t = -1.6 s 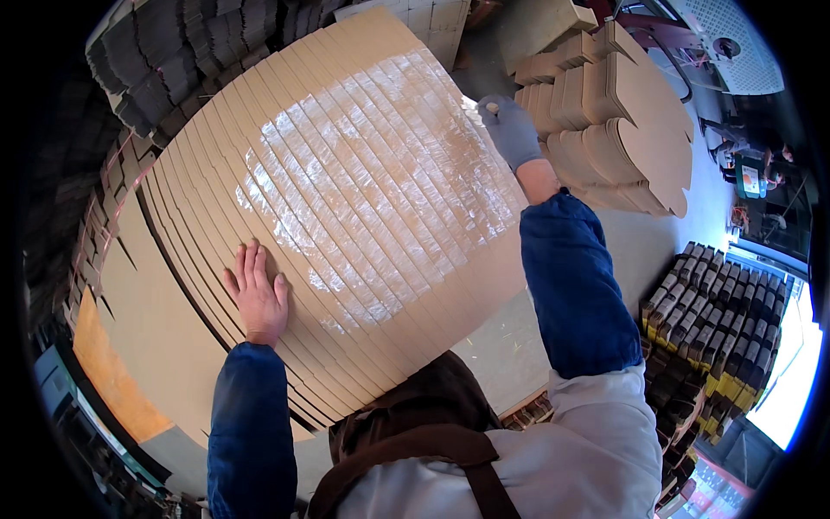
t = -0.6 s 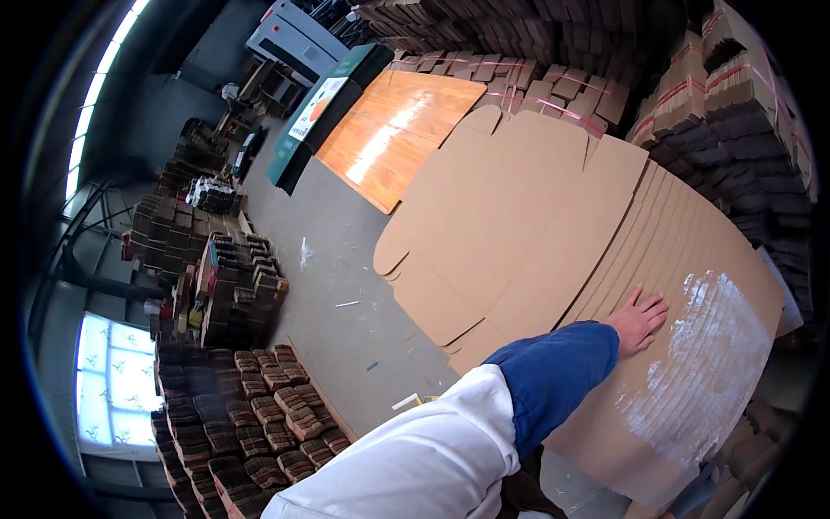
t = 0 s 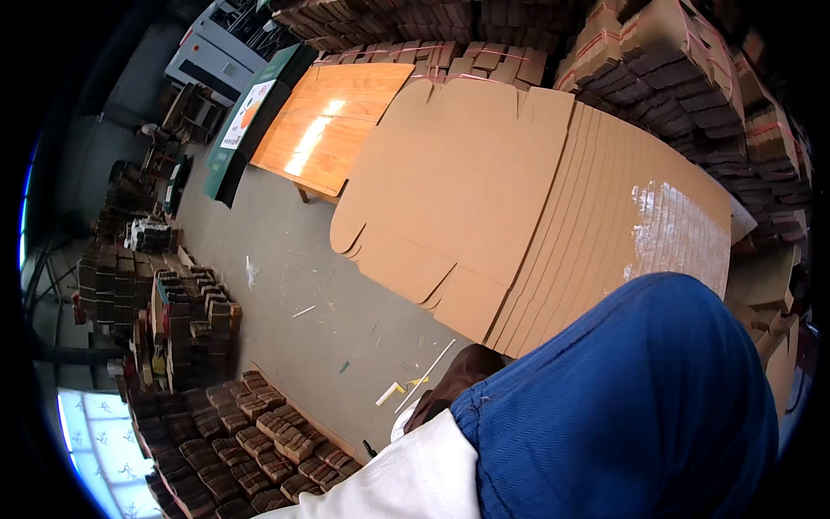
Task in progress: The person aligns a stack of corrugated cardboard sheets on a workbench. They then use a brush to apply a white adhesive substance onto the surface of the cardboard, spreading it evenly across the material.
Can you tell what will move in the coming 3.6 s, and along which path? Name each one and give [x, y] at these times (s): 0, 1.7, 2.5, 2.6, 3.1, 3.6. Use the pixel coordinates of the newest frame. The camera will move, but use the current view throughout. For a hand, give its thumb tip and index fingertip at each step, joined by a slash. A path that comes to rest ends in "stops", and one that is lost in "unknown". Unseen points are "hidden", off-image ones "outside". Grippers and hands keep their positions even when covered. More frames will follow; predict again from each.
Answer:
glue brush with wooden handle: hidden [600, 354] [602, 357] [603, 363] [600, 365] [640, 425]
left hand: [708, 454]/[733, 434] [491, 413]/[495, 409] [495, 415]/[500, 411] [495, 413]/[500, 410] [492, 414]/[497, 411] [507, 428]/[514, 419]
right hand: [700, 398]/[700, 395] [599, 353]/[602, 351] [603, 359]/[602, 358] [605, 362]/[604, 361] [601, 374]/[601, 371] [645, 435]/[646, 433]

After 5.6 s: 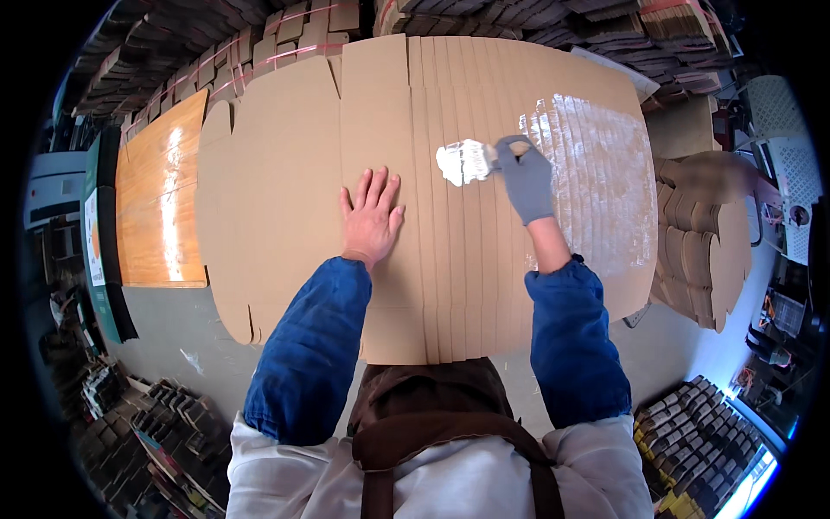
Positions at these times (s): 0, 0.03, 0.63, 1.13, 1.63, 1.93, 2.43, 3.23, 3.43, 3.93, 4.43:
glue brush with wooden handle: [492, 158] [520, 151] [453, 171] [443, 139] [519, 93] [535, 104] [520, 163] [484, 259] [545, 263] [494, 293] [514, 298]
right hand: [505, 142]/[502, 146] [518, 139]/[516, 144] [454, 184]/[456, 176] [459, 154]/[458, 142] [515, 92]/[518, 93] [540, 100]/[543, 100] [499, 186]/[502, 179] [501, 279]/[500, 271] [525, 277]/[524, 266] [506, 319]/[501, 305] [520, 318]/[519, 308]

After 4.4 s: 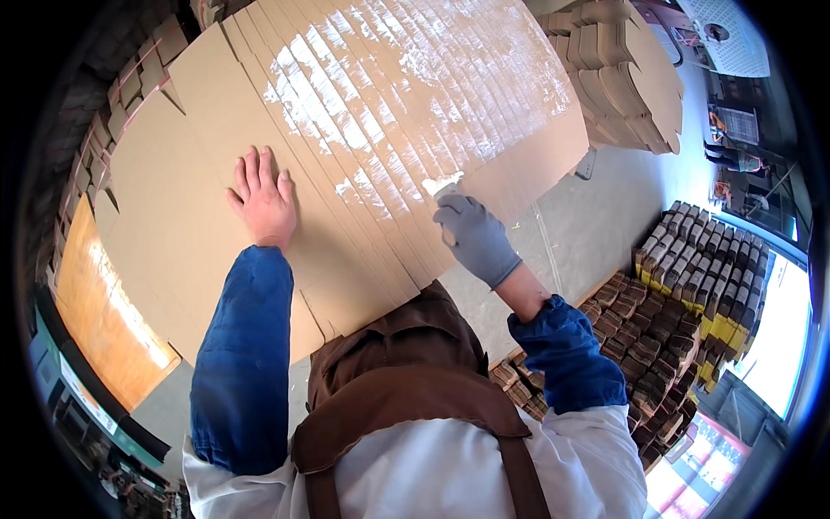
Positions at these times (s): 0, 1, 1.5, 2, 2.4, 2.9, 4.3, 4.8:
glue brush with wooden handle: [445, 196] [445, 109] [426, 107] [137, 317] [179, 249] [355, 171] [403, 44] [417, 57]
right hand: [462, 212]/[455, 204] [436, 141]/[431, 131] [436, 97]/[435, 95] [232, 314]/[212, 290] [234, 352]/[216, 334] [368, 195]/[364, 188] [392, 59]/[392, 56] [411, 81]/[412, 76]

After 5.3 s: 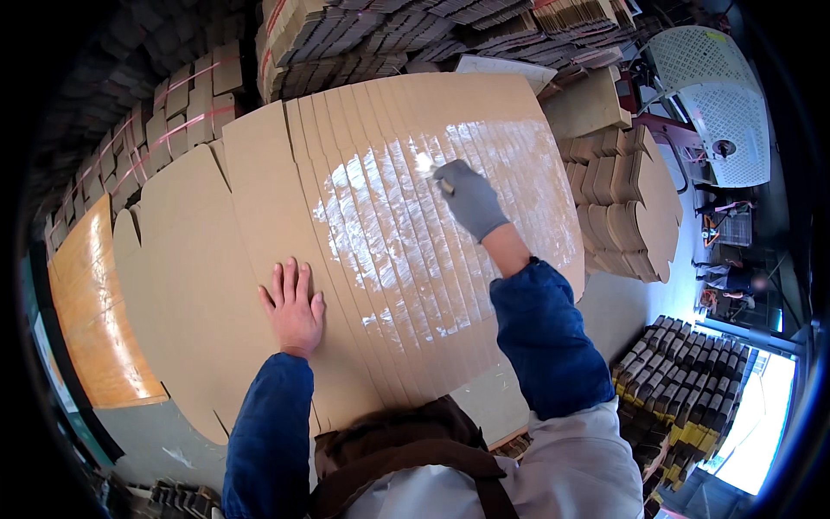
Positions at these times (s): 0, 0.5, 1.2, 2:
glue brush with wooden handle: [434, 175] [454, 127] [456, 122] [365, 147]
right hand: [452, 185]/[450, 176] [461, 130]/[460, 126] [445, 124]/[446, 123] [363, 151]/[370, 148]

